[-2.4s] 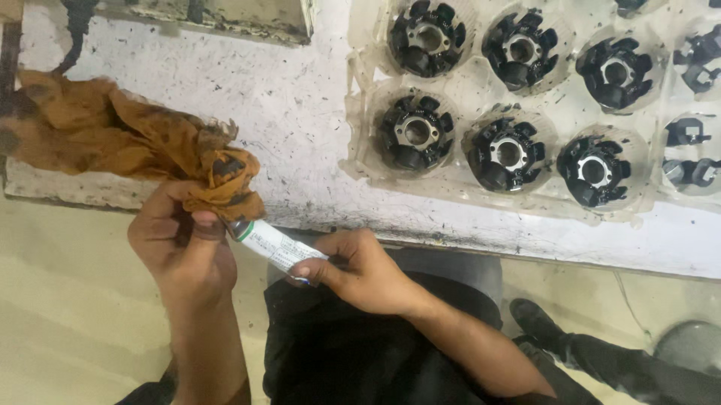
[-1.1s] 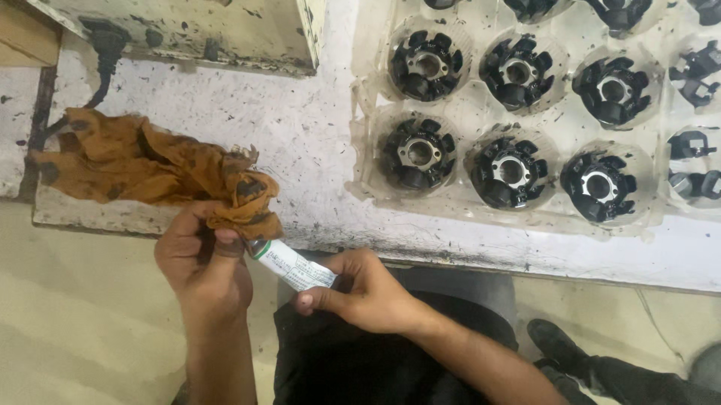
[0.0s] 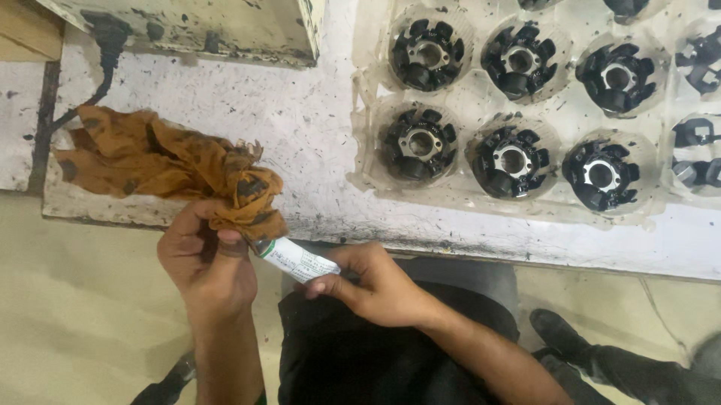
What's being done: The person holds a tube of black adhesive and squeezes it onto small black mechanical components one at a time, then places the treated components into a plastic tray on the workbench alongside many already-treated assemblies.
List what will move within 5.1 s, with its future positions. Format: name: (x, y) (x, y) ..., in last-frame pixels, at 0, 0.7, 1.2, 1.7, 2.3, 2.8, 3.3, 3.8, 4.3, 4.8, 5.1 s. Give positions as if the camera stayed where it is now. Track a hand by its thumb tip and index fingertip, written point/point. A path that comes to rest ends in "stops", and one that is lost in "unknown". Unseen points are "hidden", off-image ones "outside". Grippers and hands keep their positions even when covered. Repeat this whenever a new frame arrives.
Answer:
white adhesive tube: (296, 260) (297, 264) (297, 268) (300, 266) (292, 288) (291, 269) (289, 261) (306, 282) (322, 298) (311, 288) (315, 261)
stained orange rag: (175, 165) (174, 166) (172, 165) (172, 165) (183, 165) (184, 162) (187, 154) (193, 160) (206, 164) (208, 168) (206, 162)
left hand: (234, 230)/(237, 214) (229, 233)/(231, 217) (230, 233)/(235, 218) (220, 230)/(224, 213) (236, 214)/(233, 206) (222, 191)/(235, 193) (224, 192)/(242, 182) (242, 196)/(250, 188) (260, 205)/(274, 193) (222, 229)/(238, 207) (230, 232)/(234, 209)
right hand: (316, 282)/(312, 286) (325, 274)/(327, 285) (319, 279)/(317, 287) (326, 309)/(318, 265) (330, 324)/(318, 344) (344, 309)/(330, 319) (344, 294)/(344, 297) (334, 326)/(319, 328) (336, 352)/(319, 351) (349, 355)/(331, 327) (347, 289)/(343, 265)

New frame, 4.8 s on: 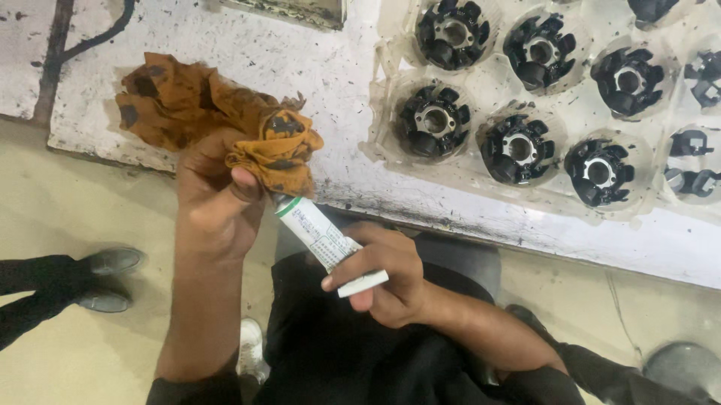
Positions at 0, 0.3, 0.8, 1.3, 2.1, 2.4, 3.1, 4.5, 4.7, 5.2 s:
white adhesive tube: (321, 239) (325, 216) (334, 211) (339, 208) (354, 192) (425, 218) (642, 323) (617, 333) (610, 331) (611, 324)
stained orange rag: (225, 118) (224, 112) (229, 115) (227, 123) (224, 114) (185, 96) stops
small black coil component: (677, 180) (677, 180) (677, 180) (677, 180) (677, 180) (677, 180) (677, 180) (557, 239) (556, 241) (550, 244)
left hand: (244, 172)/(258, 156) (251, 176)/(253, 157) (274, 182)/(266, 174) (267, 181)/(260, 161) (202, 146)/(179, 128) (100, 24)/(25, 6) (672, 169)/(717, 165) (571, 262)/(594, 225) (561, 260)/(583, 215) (542, 251)/(581, 213)
right hand: (351, 302)/(335, 277) (352, 246)/(349, 225) (354, 224)/(341, 200) (345, 221)/(357, 194) (369, 209)/(365, 183) (441, 233)/(431, 204) (646, 345)/(639, 322) (608, 342)/(646, 338) (606, 345)/(646, 342) (608, 335)/(656, 341)

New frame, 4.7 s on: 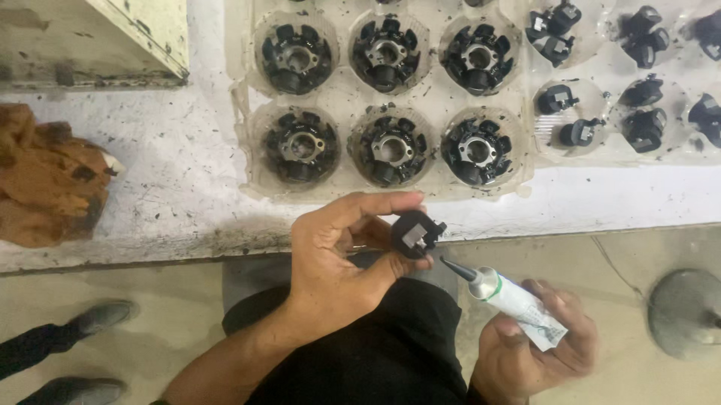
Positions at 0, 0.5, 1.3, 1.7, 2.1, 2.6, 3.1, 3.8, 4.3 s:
white adhesive tube: (513, 301) (500, 298) (499, 301) (495, 299) (512, 293) (498, 293) (502, 290) (643, 316) (635, 308)
small black coil component: (415, 234) (405, 239) (410, 241) (405, 237) (416, 247) (418, 254) (415, 249) (501, 174) (550, 130)
left hand: (419, 252)/(419, 204) (399, 249)/(408, 205) (406, 256)/(414, 208) (400, 256)/(408, 207) (419, 273)/(421, 217) (407, 272)/(421, 228) (406, 267)/(424, 225) (568, 132)/(553, 101) (576, 127)/(565, 88)
right hand: (509, 318)/(549, 303) (496, 311)/(544, 303) (493, 296)/(533, 314) (488, 295)/(529, 312) (508, 302)/(554, 310) (494, 291)/(536, 306) (503, 289)/(540, 302) (657, 345)/(680, 337) (648, 336)/(672, 331)

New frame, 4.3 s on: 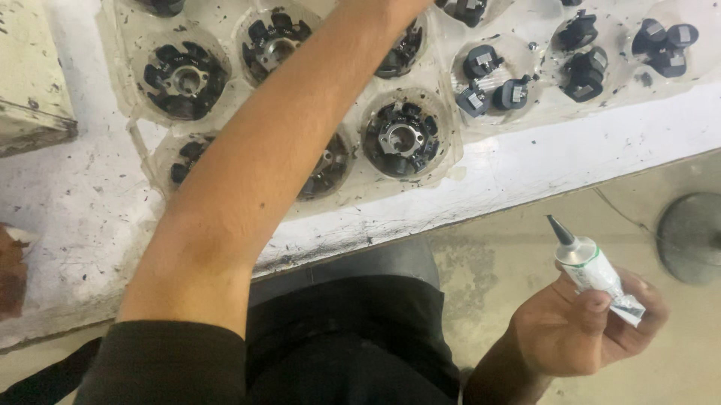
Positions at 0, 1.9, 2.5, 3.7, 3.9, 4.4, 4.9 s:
white adhesive tube: (591, 272) (531, 257) (435, 286) (411, 291) (410, 294) (424, 289) (411, 284)
small black coil component: hidden outside (285, 253) (278, 250) (281, 249) (308, 258) (305, 261)
left hand: (507, 83)/(489, 41) (407, 30)/outside (299, 264)/(284, 227) (288, 270)/(269, 223) (292, 269)/(274, 222) (302, 284)/(316, 232) (294, 281)/(312, 236)
right hand: (606, 302)/(633, 290) (539, 275)/(556, 266) (442, 286)/(479, 287) (408, 300)/(435, 308) (409, 299)/(433, 308) (418, 285)/(470, 297) (407, 282)/(437, 295)

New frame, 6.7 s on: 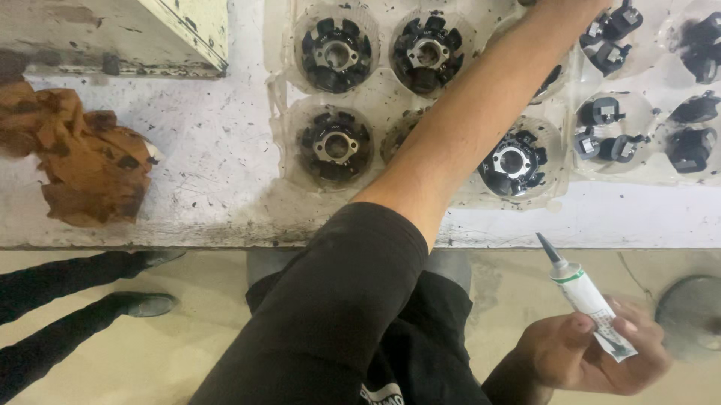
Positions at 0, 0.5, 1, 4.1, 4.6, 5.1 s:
white adhesive tube: (586, 299) (572, 294) (558, 285) (554, 291) (523, 315) (518, 314)
small black coil component: hidden hidden hidden hidden (417, 176) (408, 244)
right hand: (597, 316)/(628, 325) (580, 308)/(613, 319) (561, 300)/(595, 307) (559, 302)/(579, 312) (511, 318)/(531, 341) (523, 309)/(543, 329)

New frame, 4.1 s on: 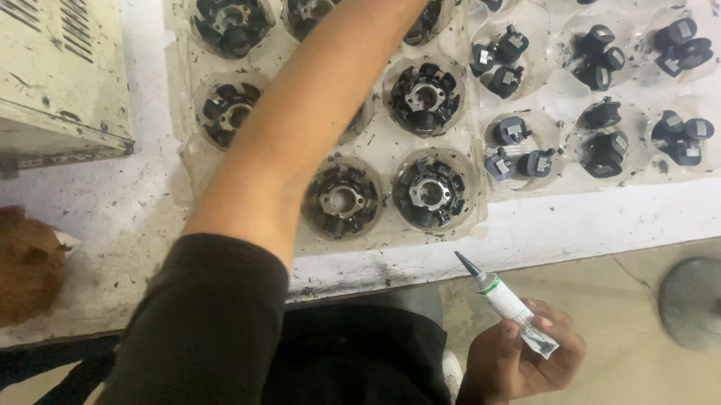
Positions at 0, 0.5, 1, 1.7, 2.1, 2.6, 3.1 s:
white adhesive tube: (508, 305) (477, 336) (463, 338) (449, 346) (451, 347) (448, 348) (458, 342)
small black coil component: hidden (338, 213) (336, 283) (341, 295) (341, 293) (338, 290) (364, 306)
right hand: (513, 315)/(536, 323) (466, 341)/(487, 362) (469, 331)/(484, 351) (442, 352)/(482, 363) (444, 357)/(480, 368) (442, 351)/(479, 369) (461, 345)/(505, 362)

